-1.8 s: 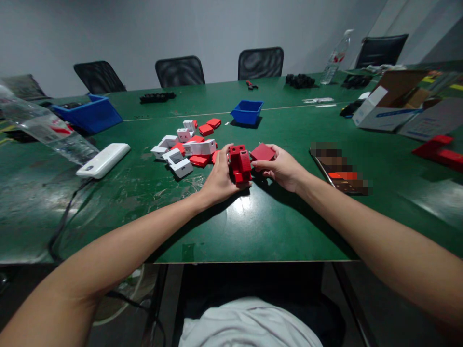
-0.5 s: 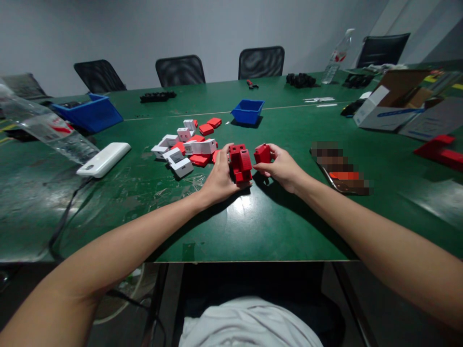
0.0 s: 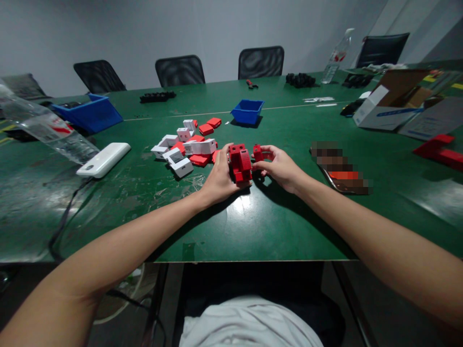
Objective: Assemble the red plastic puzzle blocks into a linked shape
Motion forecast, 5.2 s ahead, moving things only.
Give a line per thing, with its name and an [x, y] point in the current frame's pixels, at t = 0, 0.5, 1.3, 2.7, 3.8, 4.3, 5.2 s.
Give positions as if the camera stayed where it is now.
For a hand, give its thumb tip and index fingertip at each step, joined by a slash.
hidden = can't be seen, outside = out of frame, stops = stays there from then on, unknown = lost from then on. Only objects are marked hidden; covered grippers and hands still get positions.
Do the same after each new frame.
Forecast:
right hand: [251, 165]/[255, 151] [253, 157]/[253, 152] [253, 162]/[256, 154] [251, 166]/[258, 149] [250, 150]/[251, 154] [251, 167]/[256, 149] [254, 145]/[255, 152]

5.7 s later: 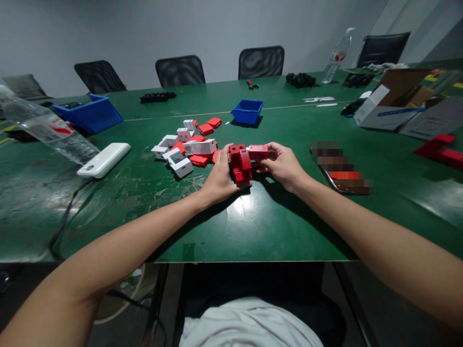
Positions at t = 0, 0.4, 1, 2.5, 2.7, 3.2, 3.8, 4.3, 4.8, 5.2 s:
right hand: [253, 161]/[258, 152] [260, 143]/[259, 149] [267, 161]/[266, 147] [252, 158]/[258, 148] [252, 157]/[259, 150] [254, 160]/[263, 149] [252, 162]/[261, 151] [250, 156]/[257, 150] [252, 165]/[261, 147] [249, 159]/[256, 149]

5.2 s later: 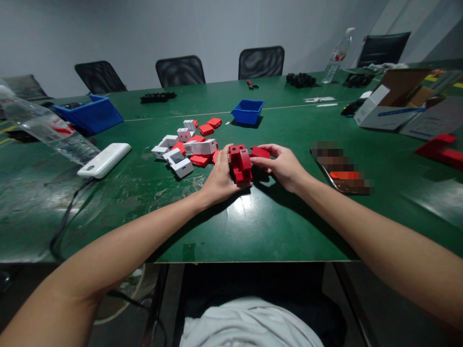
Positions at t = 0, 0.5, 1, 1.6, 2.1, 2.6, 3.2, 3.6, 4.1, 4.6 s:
small flat red plastic piece: [260, 154] [259, 151] [261, 151] [268, 151] [271, 149] [266, 147] [261, 150] stops
right hand: [249, 159]/[257, 150] [250, 151]/[252, 151] [252, 148]/[255, 152] [267, 162]/[267, 149] [275, 154]/[275, 147] [270, 150]/[264, 147] [253, 159]/[258, 147] [251, 153]/[256, 149] [250, 156]/[253, 151] [250, 154]/[261, 154]

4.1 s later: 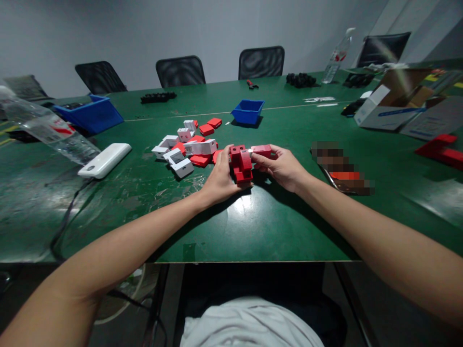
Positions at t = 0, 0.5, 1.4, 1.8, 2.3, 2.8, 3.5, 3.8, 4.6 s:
small flat red plastic piece: [261, 152] [264, 151] [265, 155] [264, 156] [265, 148] [272, 146] [266, 146] [264, 143] [252, 160]
right hand: [250, 156]/[253, 151] [250, 154]/[261, 154] [248, 161]/[265, 157] [248, 162]/[262, 157] [252, 151]/[258, 150] [270, 161]/[267, 148] [259, 150]/[261, 146] [256, 146]/[263, 144] [246, 162]/[252, 151]

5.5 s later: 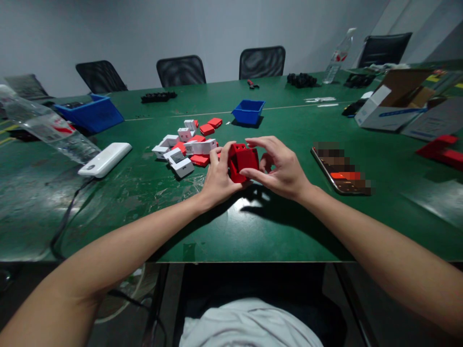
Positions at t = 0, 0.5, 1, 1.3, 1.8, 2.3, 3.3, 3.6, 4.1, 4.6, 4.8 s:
small flat red plastic piece: [247, 162] [246, 166] [246, 166] [246, 166] [248, 167] [248, 171] stops
left hand: [252, 182]/[237, 143] [256, 181]/[241, 141] [256, 181]/[242, 141] [258, 183]/[243, 141] [257, 187]/[244, 142] [257, 189]/[248, 143] [248, 162]/[247, 149] [249, 163]/[245, 149] stops
right hand: [242, 173]/[243, 145] [243, 179]/[241, 155] [243, 178]/[238, 152] [242, 178]/[240, 153] [243, 179]/[243, 156] [241, 176]/[243, 145] [242, 177]/[240, 146] [241, 177]/[240, 149] stops

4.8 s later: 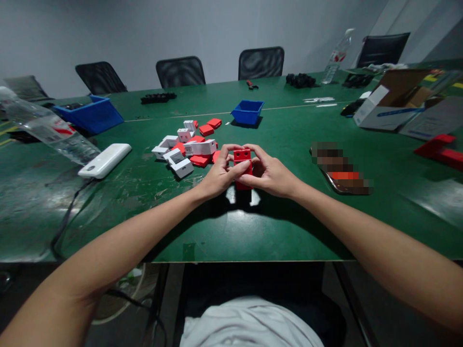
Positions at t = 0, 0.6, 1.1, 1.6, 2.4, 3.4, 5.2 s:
large red slotted plastic block: [242, 165] [243, 166] [243, 166] [239, 165] [240, 164] [242, 165] [405, 132]
small flat red plastic piece: [244, 172] [245, 173] [244, 172] [237, 170] [241, 169] [243, 172] [396, 138]
left hand: [248, 162]/[242, 151] [250, 162]/[244, 153] [251, 161]/[245, 154] [238, 149]/[239, 156] [251, 166]/[239, 152] [250, 165]/[239, 152] [253, 190]/[252, 173]
right hand: [237, 181]/[238, 151] [237, 180]/[238, 152] [238, 180]/[238, 152] [237, 190]/[237, 150] [240, 188]/[238, 147] [242, 191]/[239, 147] unknown

